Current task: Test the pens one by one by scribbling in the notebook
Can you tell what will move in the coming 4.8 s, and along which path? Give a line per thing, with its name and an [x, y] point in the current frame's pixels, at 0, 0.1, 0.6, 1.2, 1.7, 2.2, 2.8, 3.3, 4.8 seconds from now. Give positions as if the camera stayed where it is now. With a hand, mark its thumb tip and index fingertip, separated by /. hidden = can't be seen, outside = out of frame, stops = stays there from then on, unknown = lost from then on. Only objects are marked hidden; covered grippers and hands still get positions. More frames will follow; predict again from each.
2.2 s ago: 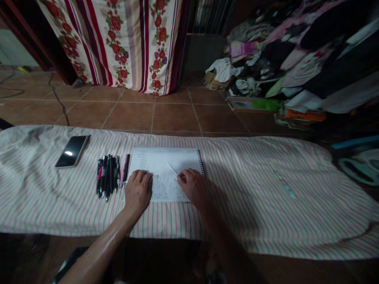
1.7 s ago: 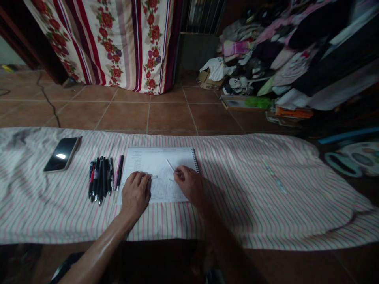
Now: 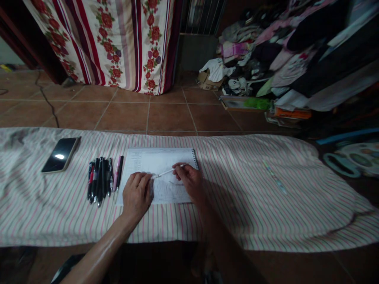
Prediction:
right hand: [176, 167]/[172, 169] [176, 167]/[172, 169] [175, 167]/[171, 170] [169, 170]/[165, 172] [163, 176]/[158, 176] [164, 179]/[159, 176] [173, 179]/[172, 179] [170, 182]/[171, 183] [172, 173]/[169, 172]

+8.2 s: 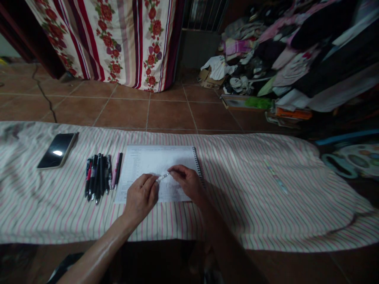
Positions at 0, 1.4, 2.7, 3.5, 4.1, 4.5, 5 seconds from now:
right hand: [171, 172]/[168, 172] [169, 174]/[169, 171] [193, 167]/[190, 164] [179, 168]/[177, 166] [179, 169]/[175, 168] stops

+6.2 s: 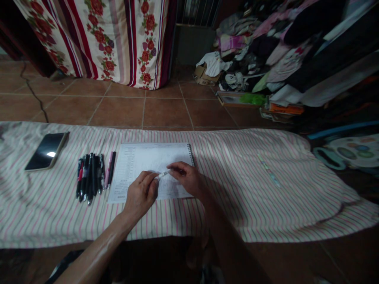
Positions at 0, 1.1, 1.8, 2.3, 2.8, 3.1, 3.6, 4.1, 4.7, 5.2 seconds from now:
right hand: [170, 172]/[167, 169] [168, 174]/[166, 171] [169, 174]/[166, 172] [168, 174]/[166, 172] [167, 175]/[165, 175] [166, 175]/[167, 179] [169, 170]/[169, 180] [169, 172]/[165, 171] [167, 174]/[166, 176] [165, 172]/[168, 181]

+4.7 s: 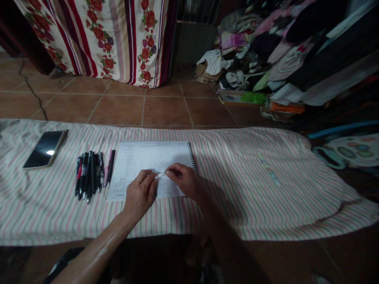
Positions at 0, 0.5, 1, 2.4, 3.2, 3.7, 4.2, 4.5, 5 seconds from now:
white and pink pen: [159, 176] [159, 176] [158, 175] [158, 175] [159, 174] [162, 171] [164, 173] [165, 174] [171, 177]
left hand: [156, 181]/[158, 175] [157, 181]/[159, 175] [155, 180]/[159, 175] [156, 179]/[159, 175] [156, 180]/[159, 174] [158, 182]/[161, 170] [153, 182]/[163, 172] [157, 186]/[165, 174] [171, 202]/[177, 189]
right hand: [167, 173]/[166, 174] [165, 171]/[167, 179] [166, 173]/[162, 171] [166, 172]/[163, 172] [166, 171]/[164, 171] [177, 159]/[177, 159] [181, 157]/[178, 157] [175, 164]/[170, 156] [168, 168]/[161, 159]

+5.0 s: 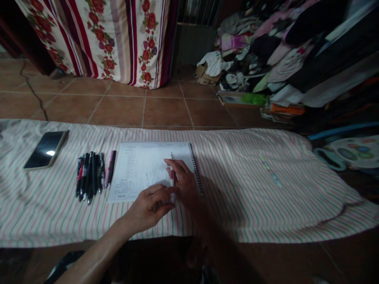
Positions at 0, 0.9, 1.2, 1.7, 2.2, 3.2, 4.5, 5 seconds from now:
white and pink pen: [172, 178] [189, 171] [194, 159] [186, 164] [185, 166] [183, 166] [202, 166] [269, 168]
left hand: [173, 204]/[179, 191] [164, 197]/[170, 177] [165, 193]/[172, 183] [167, 194]/[174, 188] [167, 195]/[173, 190] [167, 194]/[173, 191] [168, 197]/[171, 196] [166, 195]/[171, 194]
right hand: [170, 169]/[163, 160] [176, 163]/[173, 157] [180, 159]/[177, 166] [172, 167]/[171, 174] [169, 169]/[167, 173] [169, 168]/[167, 172] [193, 169]/[191, 165] [259, 172]/[251, 166]

